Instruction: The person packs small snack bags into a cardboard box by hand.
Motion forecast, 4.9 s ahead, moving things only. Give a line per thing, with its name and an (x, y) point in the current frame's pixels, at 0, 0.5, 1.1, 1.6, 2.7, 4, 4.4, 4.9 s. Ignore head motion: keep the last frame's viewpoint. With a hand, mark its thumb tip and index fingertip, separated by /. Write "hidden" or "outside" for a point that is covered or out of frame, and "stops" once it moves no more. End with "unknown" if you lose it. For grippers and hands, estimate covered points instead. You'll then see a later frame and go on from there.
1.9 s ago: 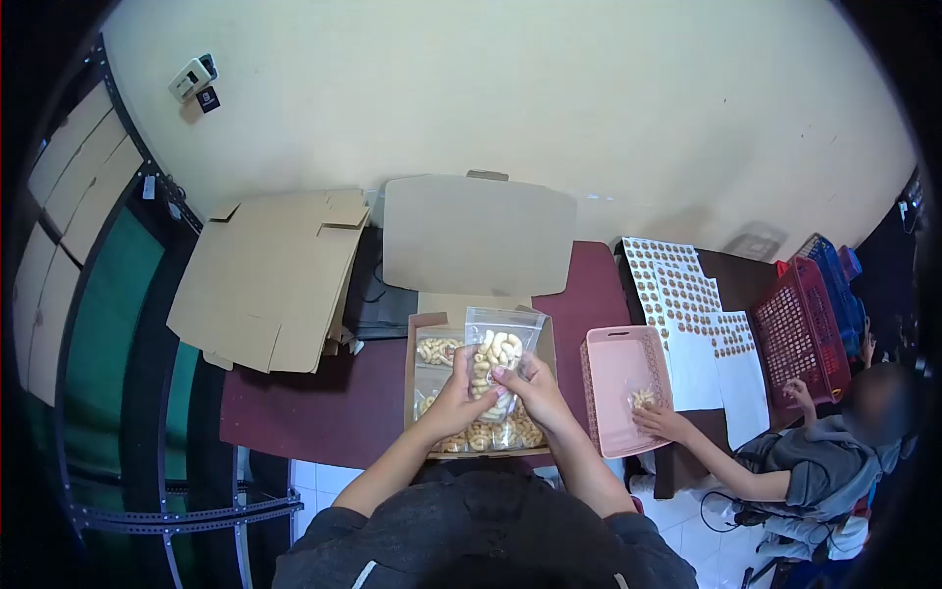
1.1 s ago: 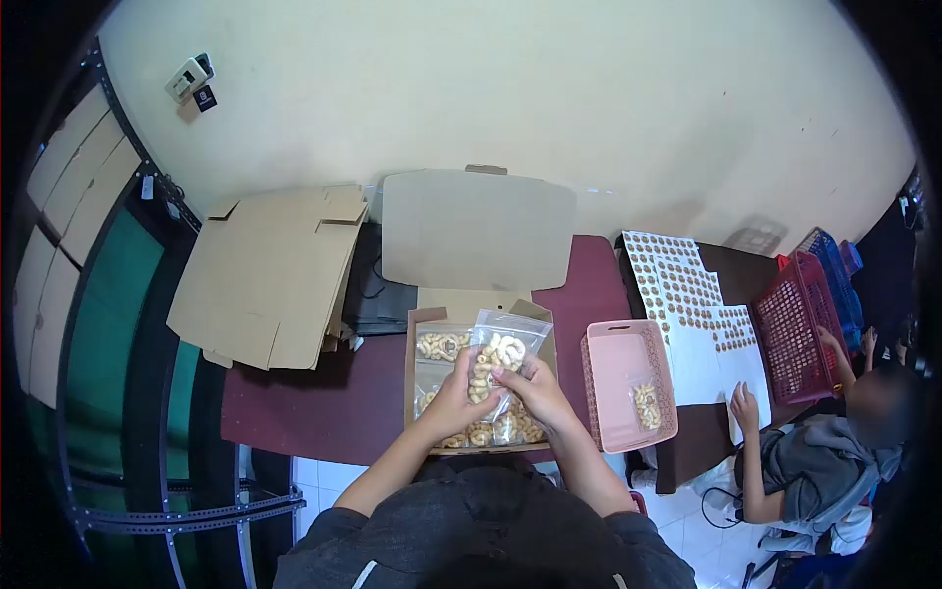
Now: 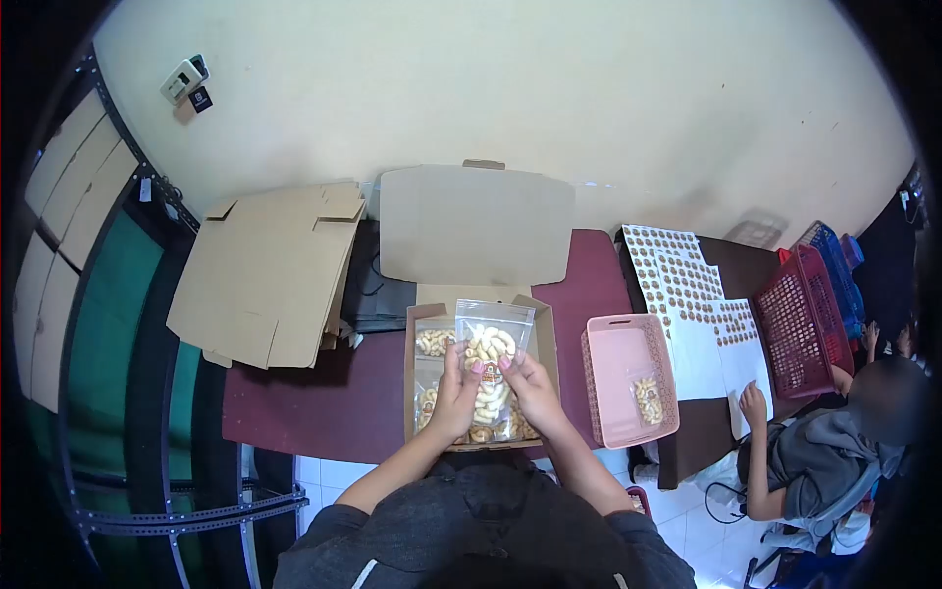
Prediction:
clear zip bag of snacks: (490, 359) (488, 360) (495, 363) (501, 373) (480, 366) (512, 396) (497, 409) (507, 356)
left hand: (477, 364)/(471, 345) (471, 358)/(470, 343) (500, 392)/(475, 345) (508, 400)/(489, 356) (477, 374)/(468, 338) (501, 370)/(502, 370) (484, 373)/(491, 362) (485, 373)/(480, 347)
right hand: (501, 361)/(490, 349) (497, 370)/(490, 351) (493, 373)/(495, 345) (517, 340)/(515, 331) (498, 357)/(489, 340) (538, 379)/(523, 379) (525, 378)/(516, 379) (548, 344)/(546, 337)

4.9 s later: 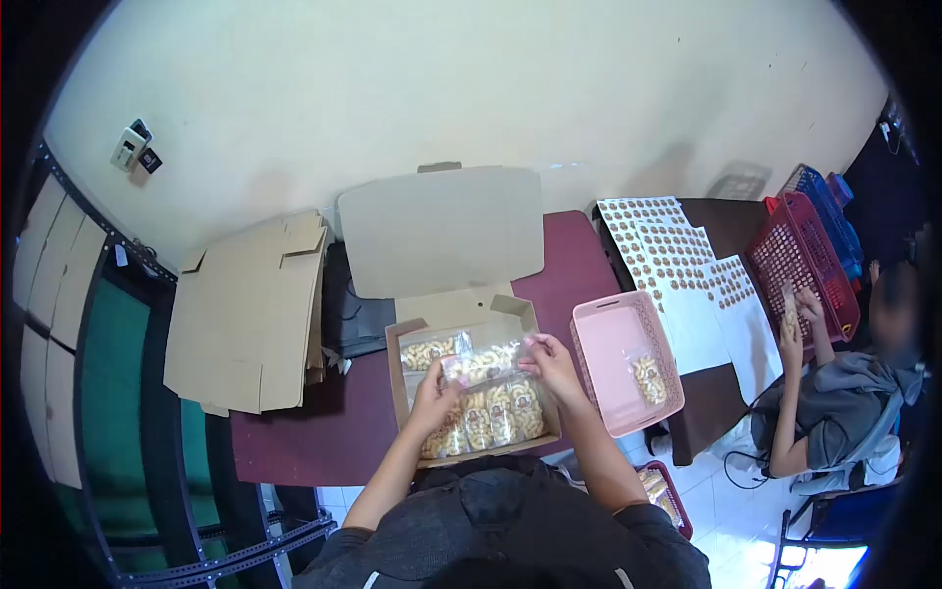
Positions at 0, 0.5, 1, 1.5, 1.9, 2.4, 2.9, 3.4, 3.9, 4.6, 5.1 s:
clear zip bag of snacks: (489, 364) (481, 331) (483, 345) (486, 350) (482, 353) (490, 353) stops
clear zip bag of snacks: (648, 377) (648, 377) (648, 377) (648, 377) (648, 377) (645, 371) (634, 377) (572, 363) (483, 391) (460, 393) (478, 393)
left hand: (468, 385)/(460, 359) (423, 347)/(410, 322) (395, 354)/(381, 335) (449, 379)/(445, 355) (452, 383)/(448, 360) (605, 407)/(621, 387) (631, 388)/(624, 391) (573, 371)/(570, 355) (471, 384)/(463, 373) (441, 389)/(442, 376) (462, 391)/(461, 379)
right hand: (530, 345)/(529, 336) (511, 347)/(507, 320) (506, 357)/(501, 338) (508, 361)/(503, 344) (508, 363)/(507, 342) (643, 388)/(656, 374) (631, 388)/(648, 385) (579, 373)/(579, 360) (488, 380)/(481, 374) (465, 387)/(458, 376) (482, 391)/(476, 375)

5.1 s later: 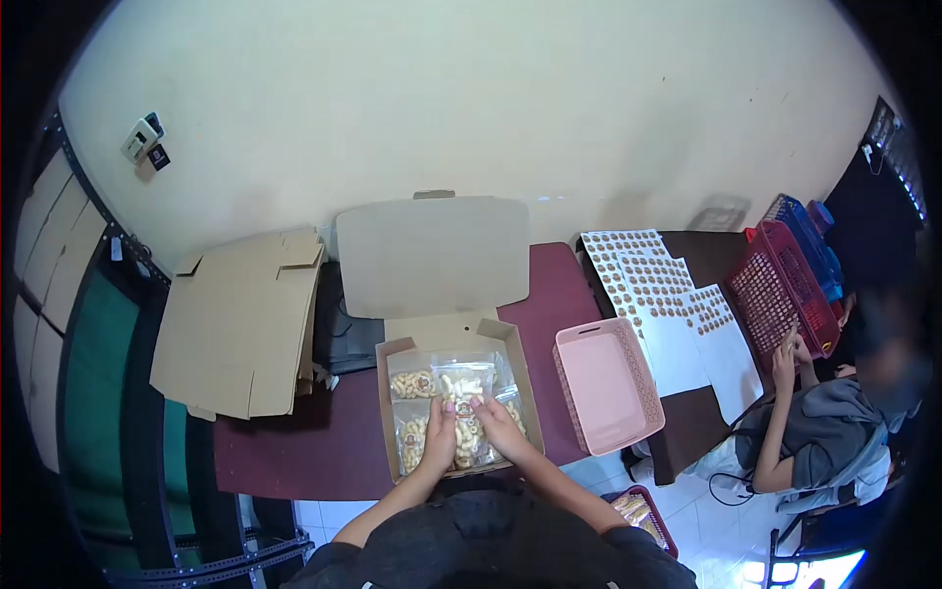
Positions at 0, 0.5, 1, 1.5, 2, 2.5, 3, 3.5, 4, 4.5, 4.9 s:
clear zip bag of snacks: (465, 408) (464, 407) (461, 405) (462, 406) (459, 404) (454, 403) (472, 409) (469, 427) (450, 412) (444, 420) (452, 429)
left hand: (450, 405)/(449, 395) (445, 408)/(449, 392) (465, 427)/(442, 391) (465, 429)/(442, 390) (467, 429)/(439, 390) (450, 410)/(438, 388) (457, 410)/(451, 385) (437, 403)/(446, 391) (466, 420)/(449, 386) (425, 404)/(431, 399) (433, 410)/(442, 405)
right hand: (470, 405)/(464, 391) (466, 406)/(457, 398) (468, 395)/(461, 389) (460, 402)/(458, 388) (456, 408)/(457, 389) (460, 401)/(460, 381) (484, 389)/(478, 385) (481, 402)/(467, 406) (453, 396)/(461, 370) (459, 399)/(448, 395) (473, 409)/(459, 400)

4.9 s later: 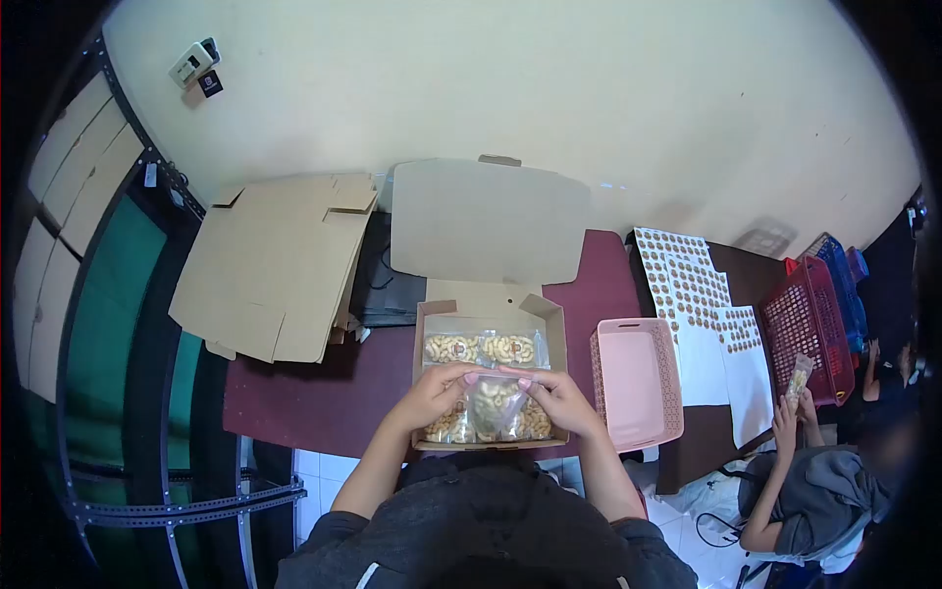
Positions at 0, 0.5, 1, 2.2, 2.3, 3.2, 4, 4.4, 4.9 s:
clear zip bag of snacks: (496, 403) (498, 411) (477, 382) (442, 401) stops
clear zip bag of snacks: (798, 380) (798, 380) (798, 380) (682, 392) (675, 387) (705, 366) (527, 399) (482, 411) (520, 381)
left hand: (480, 380)/(488, 376) (475, 385)/(486, 379) (481, 397)/(470, 374) (591, 420)/(606, 396) (614, 424)/(628, 408) (609, 375)/(603, 362) (485, 368)/(479, 354) (494, 386)/(475, 345) (505, 384)/(488, 333)
right hand: (521, 385)/(506, 374) (521, 394)/(511, 388) (495, 377)/(509, 346) (632, 394)/(637, 381) (653, 403)/(659, 392) (625, 376)/(624, 363) (500, 371)/(494, 355) (486, 372)/(486, 348) (499, 367)/(504, 339)

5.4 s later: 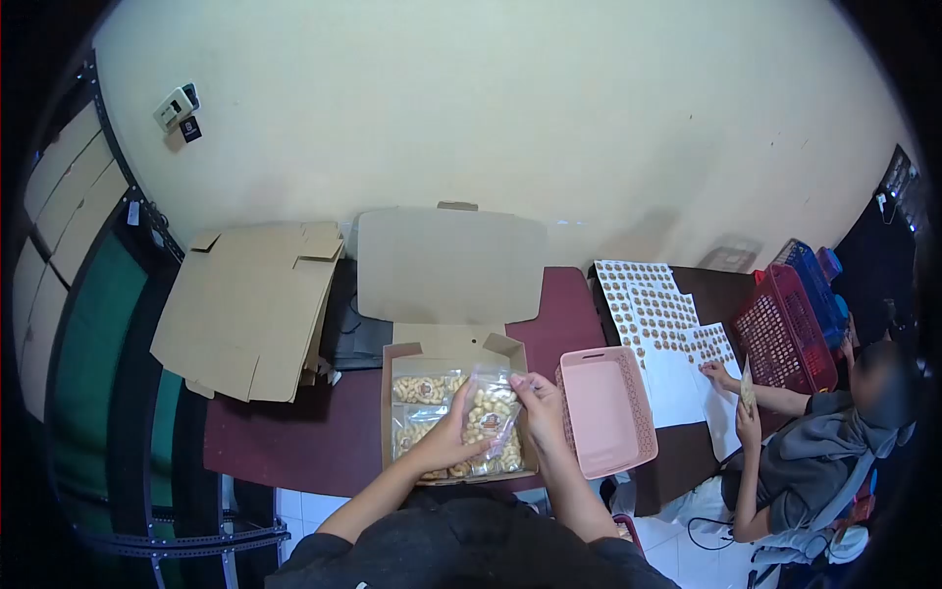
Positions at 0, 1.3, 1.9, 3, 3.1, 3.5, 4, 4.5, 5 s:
clear zip bag of snacks: (490, 414) (481, 407) (461, 439) (469, 403) (459, 385) (463, 394) (492, 416) (464, 439) (461, 443)
left hand: (493, 439)/(474, 382) (486, 414)/(476, 391) (447, 415)/(458, 411) (479, 417)/(464, 383) (474, 415)/(455, 377) (466, 405)/(456, 379) (436, 432)/(424, 393) (436, 475)/(432, 436) (438, 466)/(424, 431)
right hand: (517, 380)/(508, 378) (477, 398)/(487, 384) (477, 408)/(465, 408) (491, 384)/(487, 373) (485, 388)/(479, 369) (473, 403)/(471, 391) (506, 401)/(498, 404) (474, 431)/(472, 432) (471, 434)/(477, 430)

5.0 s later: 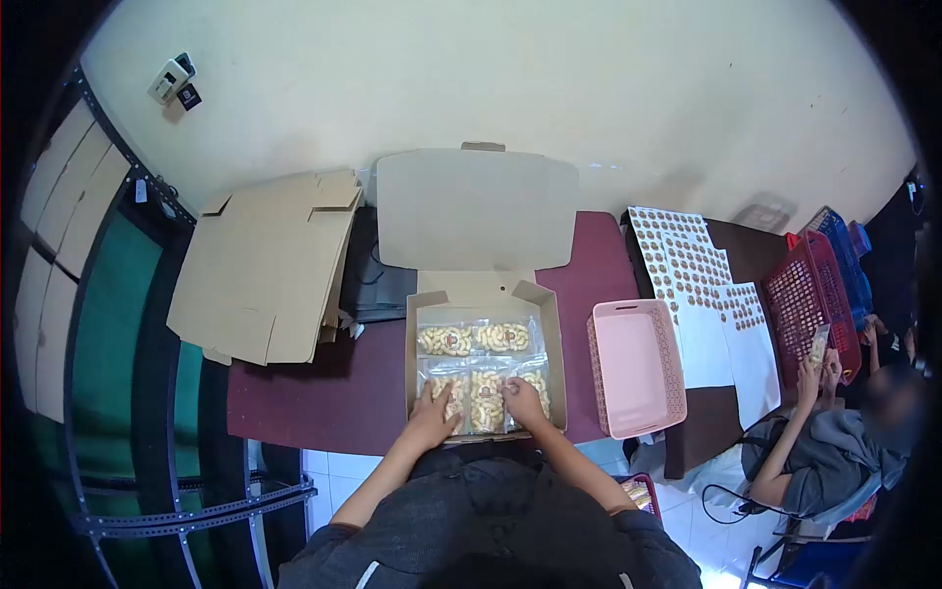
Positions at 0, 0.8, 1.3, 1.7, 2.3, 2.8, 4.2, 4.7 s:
left hand: (464, 422)/(450, 385) (492, 425)/(487, 382) (483, 402)/(471, 370) (475, 375)/(466, 347) (471, 361)/(460, 334) (454, 406)/(430, 376) (466, 427)/(435, 374) (464, 438)/(439, 378)
right hand: (498, 388)/(504, 383) (508, 387)/(510, 366) (491, 388)/(505, 358) (500, 364)/(503, 344) (495, 359)/(495, 331) (519, 389)/(525, 368) (505, 428)/(507, 377) (498, 395)/(510, 366)

